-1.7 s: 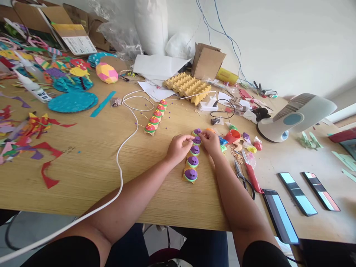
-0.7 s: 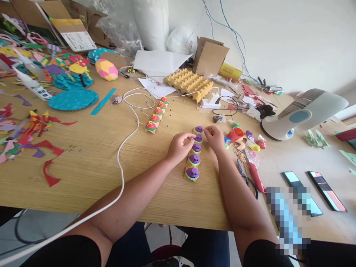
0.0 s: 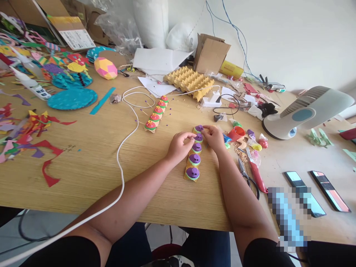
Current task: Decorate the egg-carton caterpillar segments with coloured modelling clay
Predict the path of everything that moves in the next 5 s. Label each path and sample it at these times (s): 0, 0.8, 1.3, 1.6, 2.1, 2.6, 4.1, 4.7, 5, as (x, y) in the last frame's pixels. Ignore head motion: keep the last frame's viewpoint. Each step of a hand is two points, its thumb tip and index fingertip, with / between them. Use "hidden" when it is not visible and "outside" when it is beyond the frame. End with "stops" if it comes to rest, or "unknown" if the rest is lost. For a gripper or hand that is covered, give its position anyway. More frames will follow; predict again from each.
left hand: (192, 140)/(196, 137) (192, 140)/(195, 137) (193, 137)/(196, 134) (193, 136)/(192, 128) (191, 134)/(191, 134) (195, 140)/(193, 133) (198, 141)/(198, 140) (188, 134)/(187, 133) (195, 130)/(195, 130)
right hand: (201, 131)/(201, 128) (208, 127)/(207, 129) (229, 116)/(212, 119) (221, 115)/(200, 117) (199, 127)/(193, 130) (207, 139)/(208, 143) (215, 142)/(211, 148) (213, 141)/(213, 149) (211, 142)/(209, 146)

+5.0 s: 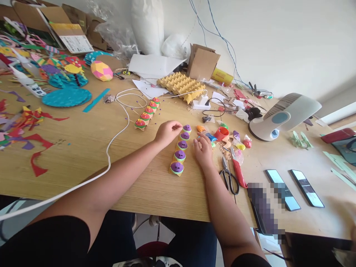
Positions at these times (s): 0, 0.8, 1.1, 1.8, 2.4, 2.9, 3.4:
right hand: (195, 140)/(194, 143) (191, 141)/(188, 144) (191, 141)/(189, 146) stops

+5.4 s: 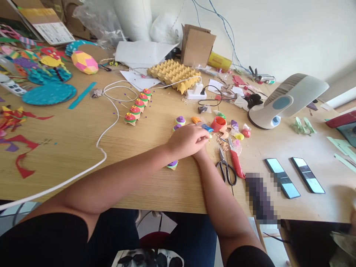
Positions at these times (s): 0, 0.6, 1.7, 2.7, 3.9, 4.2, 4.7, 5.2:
left hand: (206, 138)/(208, 139) (179, 144)/(180, 137) (176, 141)/(179, 138) (177, 144)/(179, 138) (176, 142)/(178, 141) (176, 142)/(177, 142) (176, 142)/(178, 140) (177, 143)/(180, 139)
right hand: (187, 135)/(186, 139) (183, 135)/(185, 144) (186, 133)/(186, 140) (183, 135)/(182, 145) (178, 141)/(179, 145) (178, 141)/(180, 144) (190, 133)/(189, 138) (179, 141)/(182, 143)

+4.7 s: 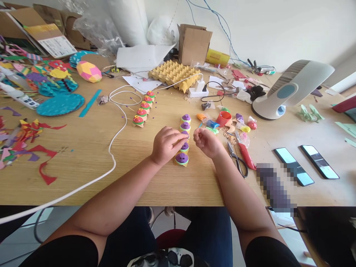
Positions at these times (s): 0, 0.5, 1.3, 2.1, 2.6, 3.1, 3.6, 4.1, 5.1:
right hand: (199, 129)/(198, 134) (190, 137)/(192, 140) (190, 134)/(190, 143) (198, 127)/(195, 135) (194, 131)/(194, 134) (197, 131)/(197, 129) (200, 127)/(202, 138) (195, 130)/(196, 140) (188, 135)/(190, 145)

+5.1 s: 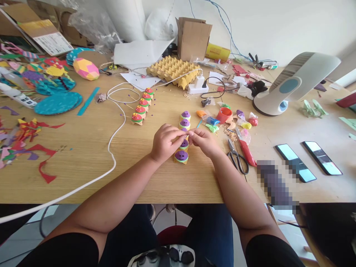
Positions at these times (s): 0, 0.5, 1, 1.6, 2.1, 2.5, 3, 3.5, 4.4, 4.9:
right hand: (188, 131)/(190, 142) (192, 129)/(194, 136) (192, 129)/(191, 137) (189, 134)/(188, 140) (189, 134)/(188, 137) stops

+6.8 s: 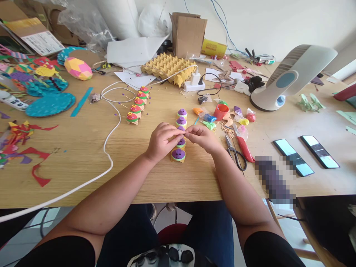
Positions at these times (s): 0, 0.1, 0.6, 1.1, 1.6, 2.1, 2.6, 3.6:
left hand: (183, 135)/(185, 133) (183, 135)/(185, 132) (183, 135)/(185, 132) (183, 135)/(184, 133) (183, 135)/(185, 132) (183, 135)/(184, 133) (182, 134)/(182, 133) (178, 114)/(176, 115)
right hand: (184, 134)/(184, 135) (184, 135)/(184, 136) (185, 135)/(185, 135) (184, 134)/(185, 136) (183, 135)/(184, 135) (184, 135)/(184, 136) (183, 134)/(183, 136) (192, 125)/(191, 127)

